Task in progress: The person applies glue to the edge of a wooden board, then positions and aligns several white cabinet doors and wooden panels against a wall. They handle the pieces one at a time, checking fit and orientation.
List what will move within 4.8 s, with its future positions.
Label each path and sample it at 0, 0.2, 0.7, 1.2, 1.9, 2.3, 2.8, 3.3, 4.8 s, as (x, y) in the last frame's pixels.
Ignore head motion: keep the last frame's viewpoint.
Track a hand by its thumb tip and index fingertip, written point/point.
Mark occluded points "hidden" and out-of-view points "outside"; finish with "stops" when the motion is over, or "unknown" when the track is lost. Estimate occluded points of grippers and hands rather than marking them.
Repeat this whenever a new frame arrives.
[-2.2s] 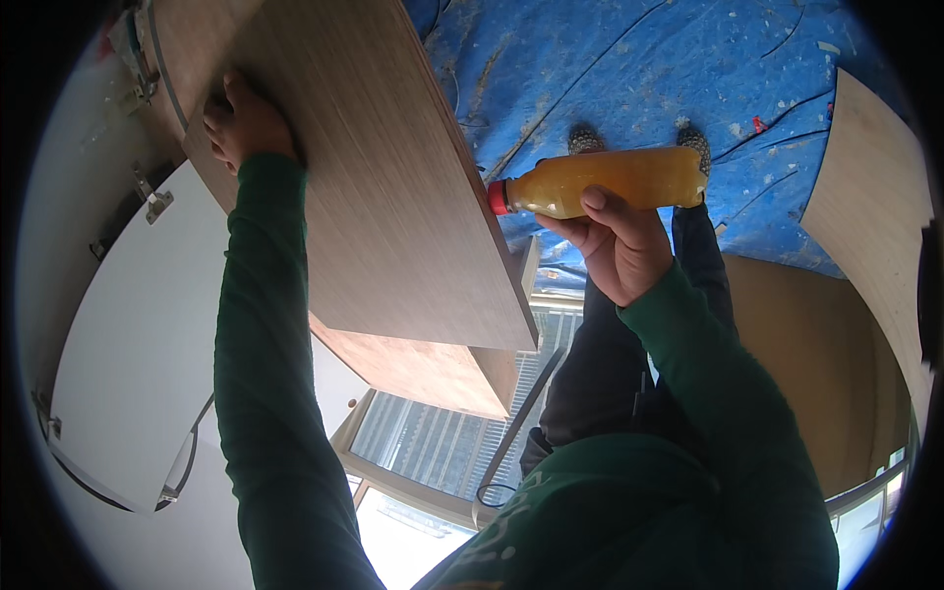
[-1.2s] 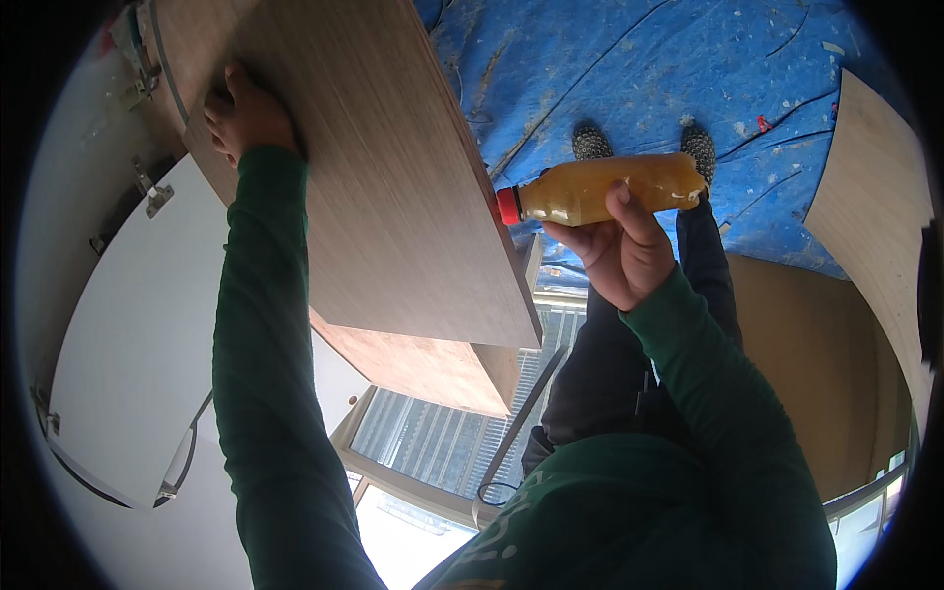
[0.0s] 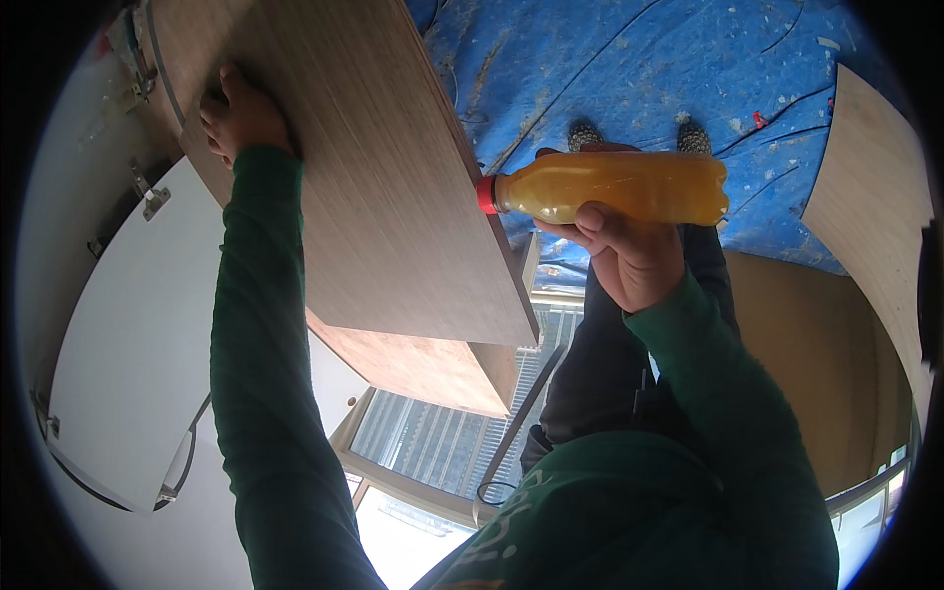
plastic glue bottle with red cap: (611, 187) (606, 170) (613, 199) (607, 168) (619, 204) (605, 203) (603, 208) (612, 219) (617, 246)
right hand: (583, 217)/(578, 151) (576, 195)/(573, 129) (580, 225)/(581, 161) (579, 188)/(570, 136) (605, 214)/(588, 179) (618, 199)/(577, 186) (613, 206)/(577, 192) (592, 249)/(582, 192) (586, 271)/(585, 211)

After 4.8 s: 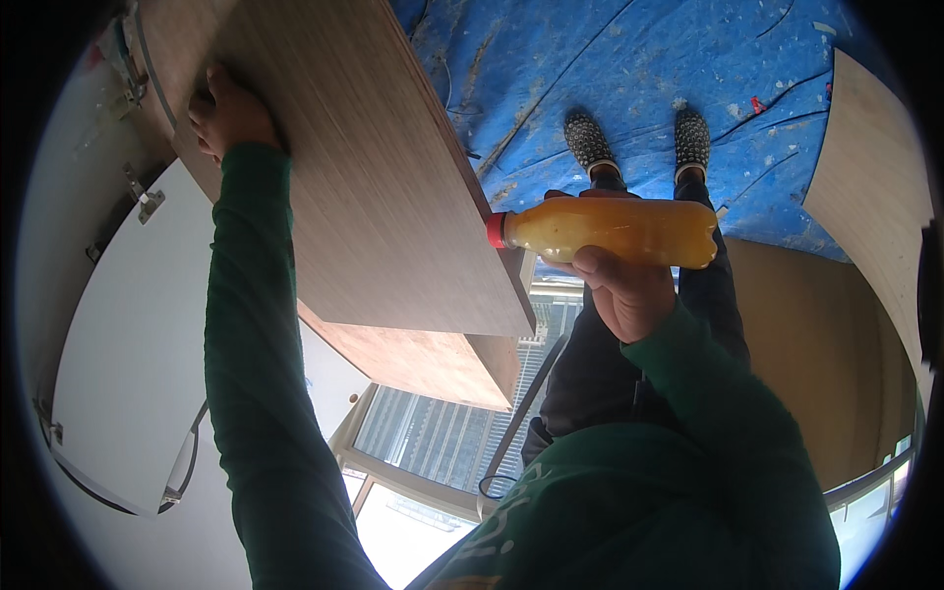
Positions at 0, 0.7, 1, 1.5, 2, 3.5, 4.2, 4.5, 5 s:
plastic glue bottle with red cap: (611, 232) (602, 187) (613, 222) (601, 161) (596, 149) (568, 31) (599, 161) (605, 190) (607, 200)
right hand: (579, 258)/(577, 197) (576, 212)/(564, 165) (593, 238)/(579, 193) (573, 185)/(558, 145) (566, 178)/(550, 132) (540, 52)/(517, 23) (571, 188)/(556, 140) (575, 208)/(561, 154) (582, 209)/(569, 175)

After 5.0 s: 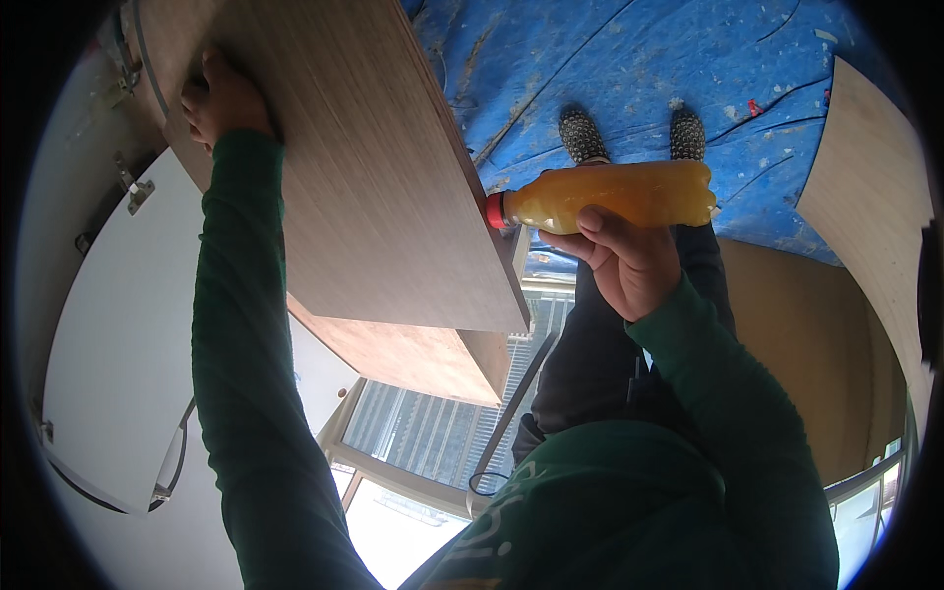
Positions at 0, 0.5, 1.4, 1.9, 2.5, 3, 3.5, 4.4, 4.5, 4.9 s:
plastic glue bottle with red cap: (608, 196) (608, 212) (609, 224) (625, 254) (665, 249) (631, 264) (633, 225) (597, 218) (602, 229) (608, 229)
left hand: (209, 50)/(192, 78) (208, 52)/(191, 80) (212, 47)/(189, 79) (223, 34)/(190, 64) (288, 32)/(229, 28) (280, 31)/(227, 27) (281, 27)/(226, 27) (282, 25)/(227, 16) stops
right hand: (583, 205)/(569, 170) (597, 215)/(587, 186) (592, 234)/(577, 196) (608, 266)/(597, 224) (616, 286)/(646, 193) (562, 292)/(588, 219) (604, 248)/(589, 207) (608, 213)/(569, 201) (603, 227)/(571, 207) (580, 244)/(564, 202)

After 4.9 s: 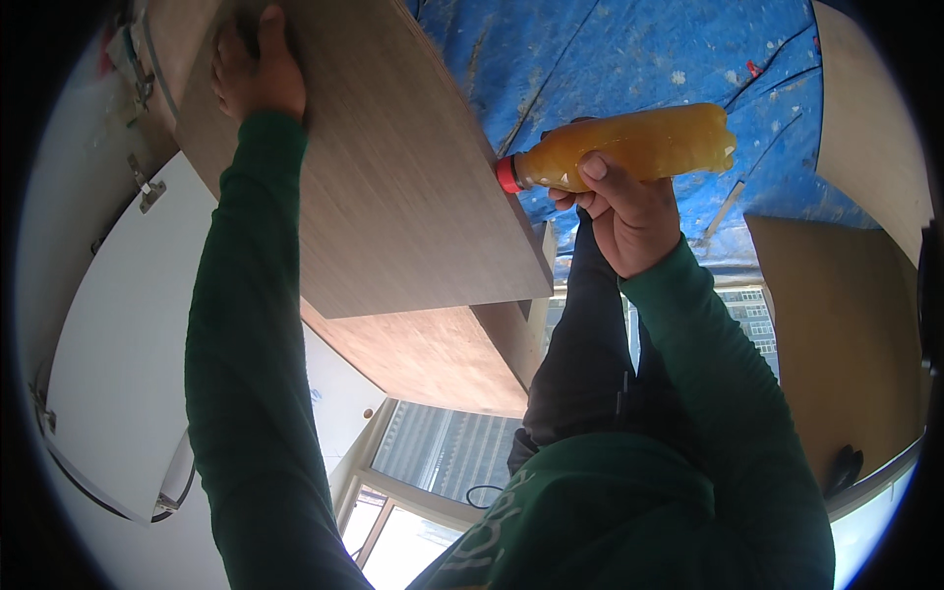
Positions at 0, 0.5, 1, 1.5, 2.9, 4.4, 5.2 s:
plastic glue bottle with red cap: (621, 149) (619, 151) (611, 113) (603, 92) (631, 194) (638, 196) (624, 194)
right hand: (591, 162)/(569, 136) (583, 160)/(565, 139) (565, 129)/(552, 116) (557, 110)/(541, 89) (601, 200)/(586, 180) (641, 191)/(606, 183) (622, 192)/(592, 183)

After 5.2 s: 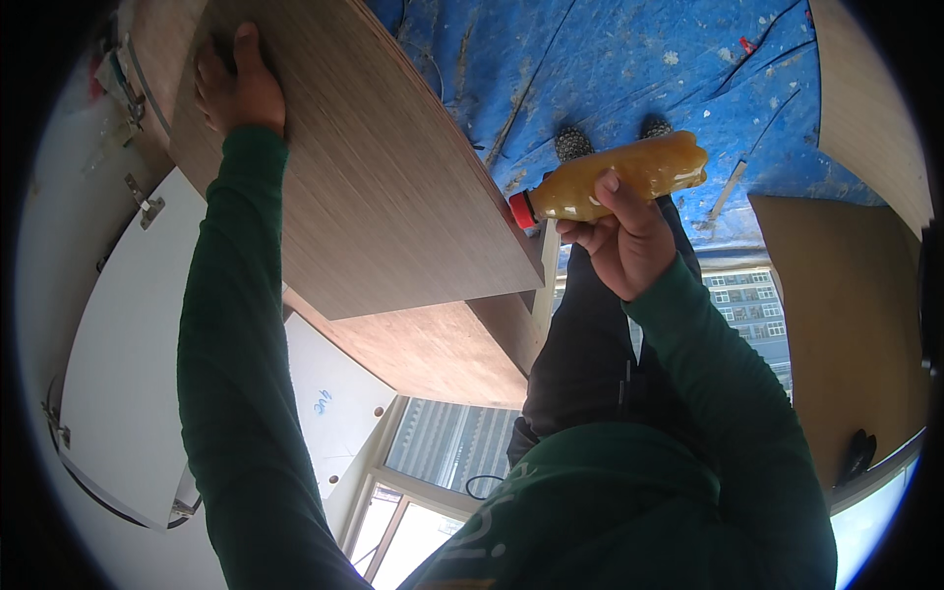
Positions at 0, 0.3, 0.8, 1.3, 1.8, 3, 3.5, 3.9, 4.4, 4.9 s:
plastic glue bottle with red cap: (612, 178) (622, 201) (622, 187) (615, 161) (608, 140) (625, 217) (618, 213) (626, 215) (629, 219) (631, 224)
right hand: (608, 177)/(579, 169) (593, 211)/(574, 180) (577, 206)/(568, 177) (566, 185)/(556, 162) (559, 168)/(548, 144) (628, 215)/(595, 203) (622, 204)/(585, 200) (610, 226)/(587, 202) (597, 237)/(582, 201) (590, 247)/(577, 202)

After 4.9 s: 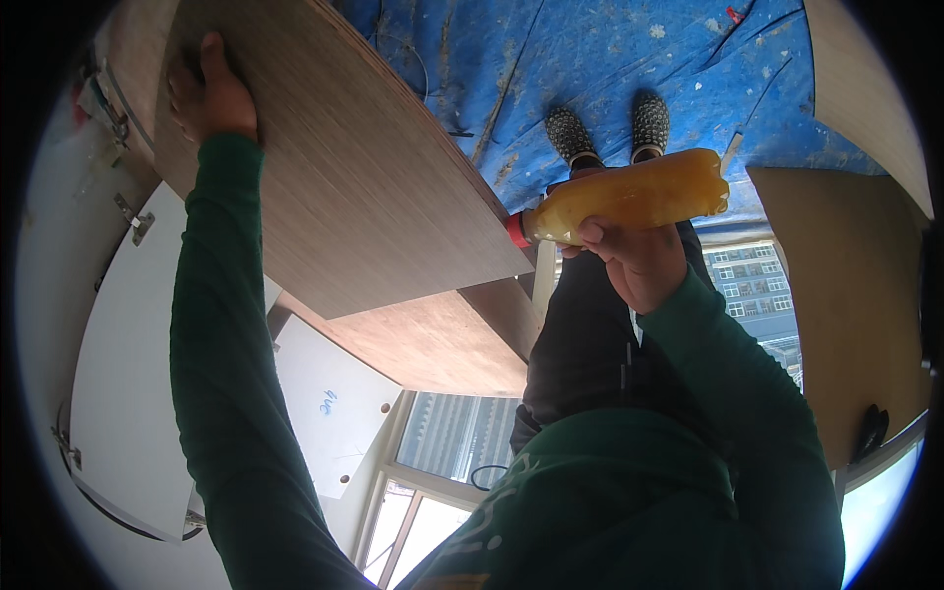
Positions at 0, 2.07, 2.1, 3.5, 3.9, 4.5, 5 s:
plastic glue bottle with red cap: (622, 198) (645, 230) (645, 225) (636, 241) (636, 247) (631, 222) (626, 210)
right hand: (580, 224)/(564, 178) (615, 255)/(597, 217) (622, 245)/(599, 213) (599, 267)/(584, 213) (608, 271)/(593, 224) (600, 245)/(582, 198) (592, 230)/(576, 190)

